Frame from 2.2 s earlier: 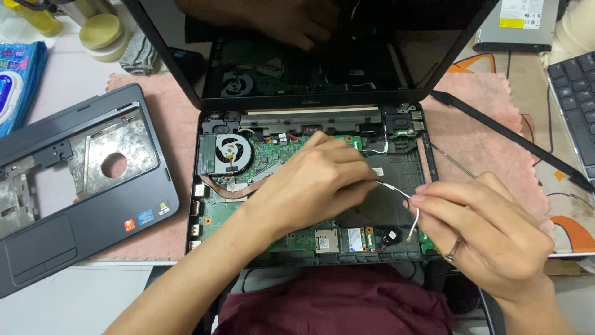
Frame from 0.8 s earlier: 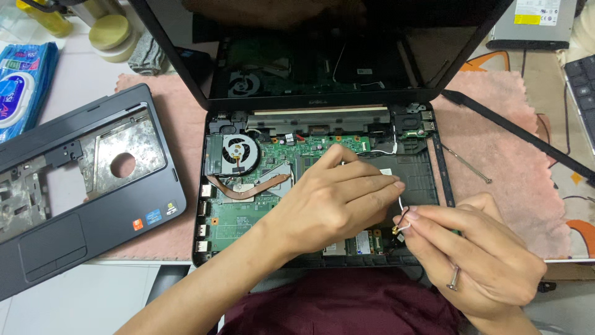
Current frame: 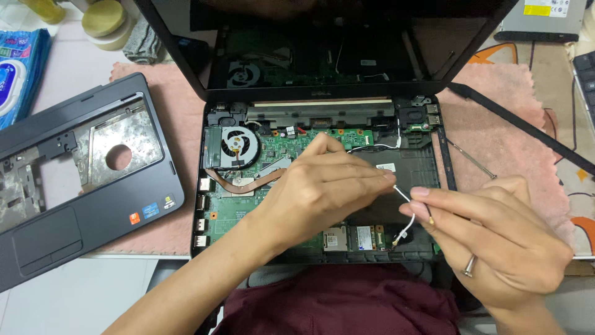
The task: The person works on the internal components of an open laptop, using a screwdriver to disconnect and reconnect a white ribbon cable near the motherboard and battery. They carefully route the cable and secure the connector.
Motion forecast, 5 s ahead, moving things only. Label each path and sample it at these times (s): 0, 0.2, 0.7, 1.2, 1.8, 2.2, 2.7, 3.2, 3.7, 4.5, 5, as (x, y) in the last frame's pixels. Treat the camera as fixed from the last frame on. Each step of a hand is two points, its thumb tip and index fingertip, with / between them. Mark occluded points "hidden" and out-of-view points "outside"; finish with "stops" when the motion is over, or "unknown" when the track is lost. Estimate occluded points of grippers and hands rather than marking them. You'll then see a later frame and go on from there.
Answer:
white and black antenna cable pair: (397, 189) (397, 190) (392, 193) (377, 192) (365, 185) (364, 184) (356, 185) (356, 185) (352, 187) (348, 194) (349, 195)
small silver precision screwdriver: (471, 262) (467, 262) (466, 265) (446, 274) (427, 243) (415, 225) (386, 219) (377, 208) (381, 209) (390, 212) (389, 222)
left hand: (383, 190)/(390, 181) (387, 193)/(392, 183) (390, 191)/(385, 186) (370, 194)/(370, 185) (374, 208)/(376, 201) (373, 218)/(375, 209) (368, 215)/(367, 210) (364, 212)/(369, 203) (352, 210)/(365, 200) (348, 220)/(337, 207) (334, 207)/(320, 168)
right hand: (409, 203)/(417, 212) (406, 205)/(415, 210) (407, 206)/(421, 215) (392, 217)/(396, 222) (406, 254)/(391, 239) (388, 195)/(375, 181) (363, 185)/(357, 177) (367, 185)/(349, 179) (352, 190)/(346, 185) (360, 198)/(351, 195) (370, 205)/(354, 197)

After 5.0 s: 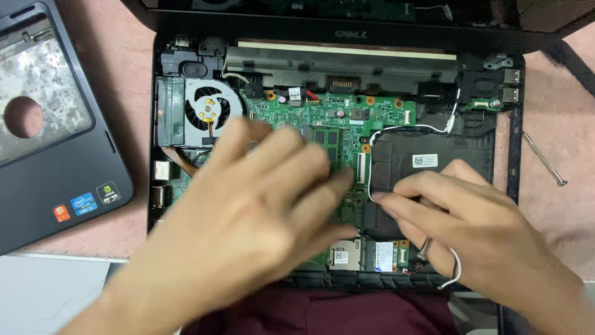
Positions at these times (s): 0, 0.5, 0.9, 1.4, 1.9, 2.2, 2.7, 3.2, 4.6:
small silver precision screwdriver: (426, 247) (424, 262) (428, 260) (443, 268) (458, 275) (455, 279) hidden hidden hidden
left hand: (356, 229)/(342, 172) (357, 243)/(353, 186) (359, 250)/(350, 189) (350, 215)/(342, 168) (362, 245)/(350, 214) (402, 320)/(371, 222) outside/(379, 213) (433, 325)/(367, 237) outside/(383, 240)
right hand: (400, 214)/(379, 202) (402, 224)/(386, 204) (406, 211)/(401, 203) (404, 232)/(395, 198) (420, 234)/(395, 216) (419, 242)/(398, 220) (420, 251)/(402, 220) (421, 260)/(422, 233) (426, 262)/(399, 226)

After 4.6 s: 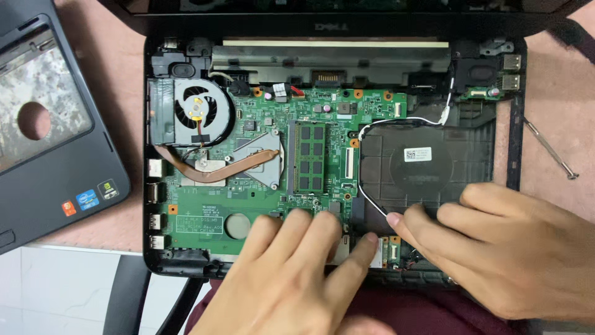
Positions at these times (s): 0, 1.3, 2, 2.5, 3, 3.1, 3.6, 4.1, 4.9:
white and black antenna cable pair: (363, 193) (367, 197) (370, 194) (377, 197) (376, 199) (376, 200) (382, 208) (412, 236) (411, 237)
small silver precision screwdriver: hidden (484, 295) (461, 279) (469, 268) (450, 269) (457, 274) (453, 265) (443, 272) (440, 274)
left hand: (397, 330)/(375, 227) (402, 313)/(379, 213) (391, 303)/(381, 211) (399, 311)/(401, 215) (376, 305)/(404, 219) (377, 306)/(404, 220) (383, 295)/(390, 229) (377, 287)/(394, 220) (374, 302)/(399, 212)
right hand: (422, 251)/(395, 214) (448, 246)/(417, 232) (462, 241)/(429, 232) (466, 239)/(446, 238) (460, 239)/(428, 239) (458, 239)/(426, 242) (435, 236)/(421, 238) (426, 243)/(422, 248) (423, 244)/(426, 244)

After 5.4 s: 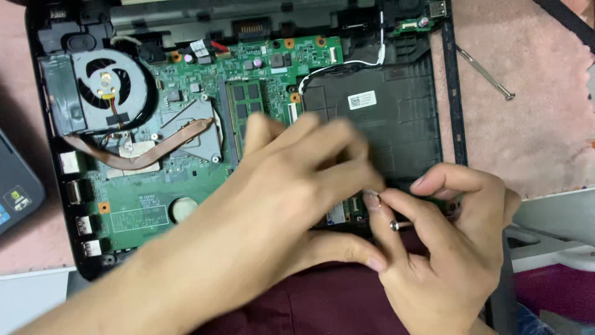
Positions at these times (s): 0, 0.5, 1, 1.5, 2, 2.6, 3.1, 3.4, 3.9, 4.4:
white and black antenna cable pair: (305, 104) (325, 150) (333, 145) (327, 145) (324, 143) (328, 143) (328, 144) (328, 143) (329, 141) (333, 142)
small silver precision screwdriver: (403, 224) (402, 240) (511, 183) (428, 147) (416, 160) (414, 162) (415, 161) (411, 161) stops
left hand: (382, 264)/(368, 199) (369, 216)/(377, 212) (372, 224)/(373, 218) (375, 201)/(369, 213) (371, 200)/(370, 206) (373, 202)/(362, 209) (374, 202)/(364, 209) (375, 203)/(364, 210) (373, 199)/(365, 208) (370, 193)/(363, 207)
right hand: (380, 188)/(383, 189) (381, 198)/(376, 196) outside/(467, 148) (438, 155)/(408, 140) (410, 160)/(408, 160) (412, 161)/(408, 162) (409, 160)/(406, 161) (408, 164)/(402, 163) (403, 164)/(401, 164) (410, 173)/(394, 166)

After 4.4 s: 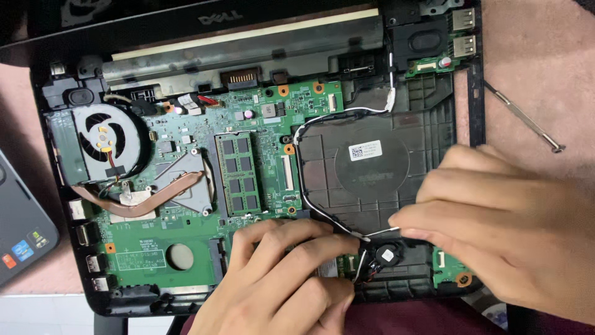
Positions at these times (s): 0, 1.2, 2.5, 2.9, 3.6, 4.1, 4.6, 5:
white and black antenna cable pair: (313, 206) (313, 206) (313, 209) (313, 209) (304, 219) (307, 217) (305, 220) (289, 206)
small silver precision screwdriver: (409, 226) (406, 229) (410, 229) (411, 231) (414, 276) (406, 281) (397, 284) (397, 285)
left hand: (346, 276)/(340, 287) (339, 270)/(327, 285) (330, 268)/(322, 288) (335, 283)/(329, 289) (318, 294)/(330, 285) (333, 306)/(346, 295) (333, 307)/(346, 289) (337, 304)/(343, 286)
right hand: (408, 236)/(390, 226) (424, 222)/(397, 235) (412, 234)/(396, 225) (411, 237)/(395, 228) (410, 263)/(397, 259) (395, 264)/(391, 270) (396, 263)/(390, 274) (398, 262)/(393, 276)

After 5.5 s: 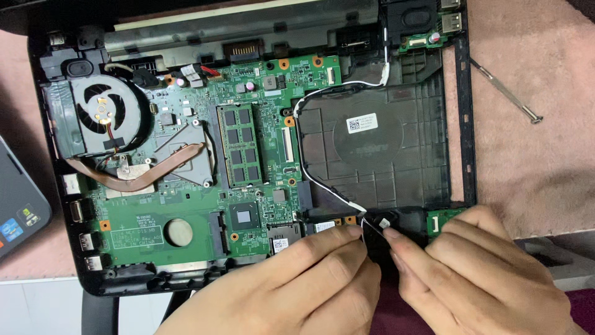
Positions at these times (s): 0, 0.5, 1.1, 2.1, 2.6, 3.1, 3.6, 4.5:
small silver precision screwdriver: (395, 244) (394, 245) (392, 244) (390, 250) (388, 253) (388, 255) (488, 238) (419, 206)
left hand: (352, 275)/(372, 262) (364, 280)/(375, 266) (361, 278)/(375, 260) (365, 276)/(377, 256) (370, 276)/(378, 258) (369, 277)/(378, 257) (358, 265)/(362, 265) (353, 262)/(355, 269)
right hand: (399, 230)/(389, 235) (408, 239)/(387, 234) (396, 241)/(387, 236) (397, 251)/(385, 239) (397, 237)/(386, 245) (401, 256)/(387, 249) (471, 248)/(454, 229) (397, 211)/(404, 198)

